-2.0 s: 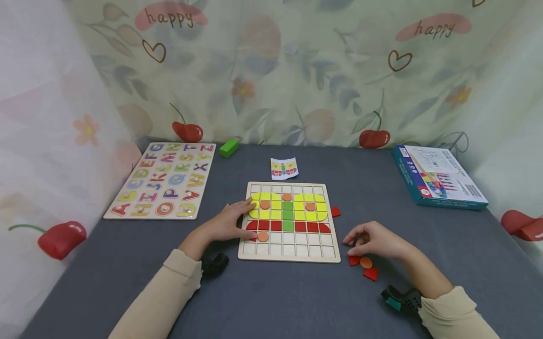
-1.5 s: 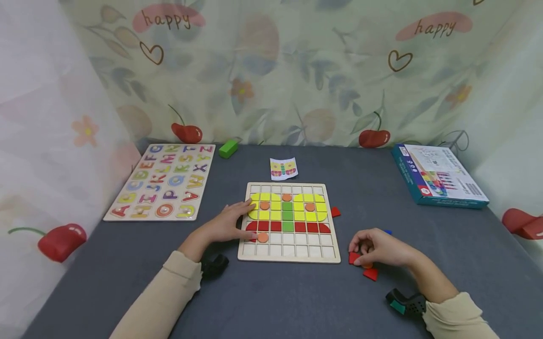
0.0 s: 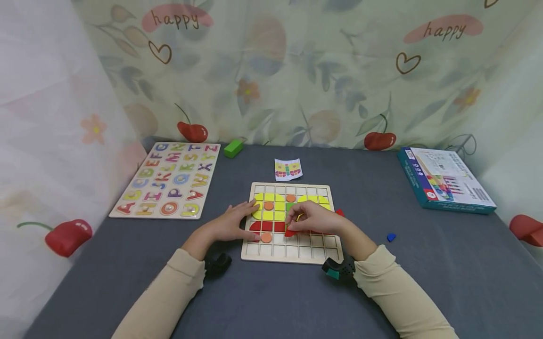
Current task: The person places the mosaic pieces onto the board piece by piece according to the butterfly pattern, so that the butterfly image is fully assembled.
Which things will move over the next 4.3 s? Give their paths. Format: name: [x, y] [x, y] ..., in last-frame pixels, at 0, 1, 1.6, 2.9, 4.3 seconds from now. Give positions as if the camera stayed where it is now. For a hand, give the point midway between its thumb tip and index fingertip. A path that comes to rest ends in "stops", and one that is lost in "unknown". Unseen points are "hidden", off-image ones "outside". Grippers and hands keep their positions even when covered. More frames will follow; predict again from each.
red quarter-circle mosaic piece: [289, 233] [278, 238] stops
right hand: [287, 225] [279, 232] [278, 233] [358, 225] [377, 236]

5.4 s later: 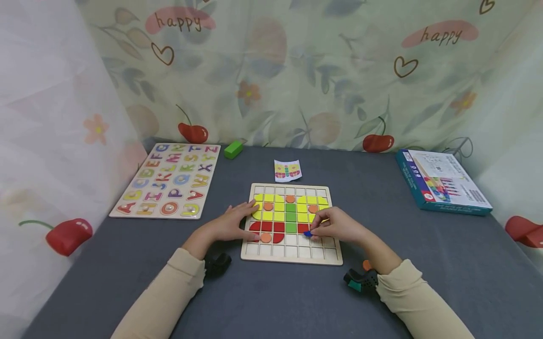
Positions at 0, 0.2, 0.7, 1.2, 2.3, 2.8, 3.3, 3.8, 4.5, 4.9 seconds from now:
blue semicircle mosaic piece: [308, 234] [297, 236] [291, 236] stops
red quarter-circle mosaic piece: [374, 277] [374, 277] [374, 277] [374, 277] [374, 277] [373, 277] [374, 276] [376, 279] [351, 248] [325, 238]
right hand: [310, 230] [299, 232] [293, 235] [296, 231] [359, 242] [372, 267] [368, 271] [371, 275] [344, 248] [321, 234]

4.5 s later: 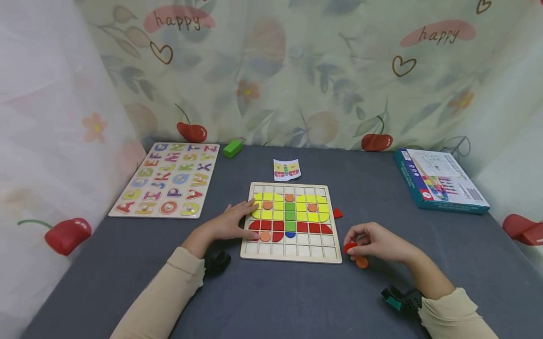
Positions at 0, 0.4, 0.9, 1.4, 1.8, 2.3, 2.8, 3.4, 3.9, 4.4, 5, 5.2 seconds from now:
red quarter-circle mosaic piece: [350, 247] [324, 236] [304, 234] stops
orange round mosaic piece: [361, 262] [361, 262] [361, 262] [361, 262] [361, 262] [361, 262] [361, 262] [362, 261] [360, 258] [335, 243] [317, 239] [316, 238]
right hand: [343, 247] [320, 232] [302, 231] [303, 234] [302, 235] [303, 237] [332, 243] [357, 255] [355, 251] [333, 236] [316, 232] [316, 233]

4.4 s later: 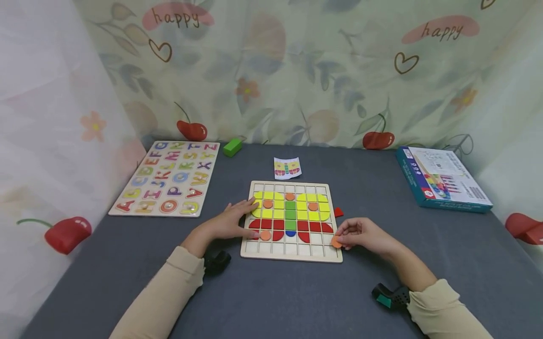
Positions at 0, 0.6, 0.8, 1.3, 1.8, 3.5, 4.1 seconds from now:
orange round mosaic piece: [336, 242] [317, 238] stops
red quarter-circle mosaic piece: [339, 212] [339, 212] [339, 212] [339, 212] [338, 212] [335, 230] hidden
right hand: [334, 235] [316, 232] [317, 232] [334, 208] [335, 210] [331, 224] unknown

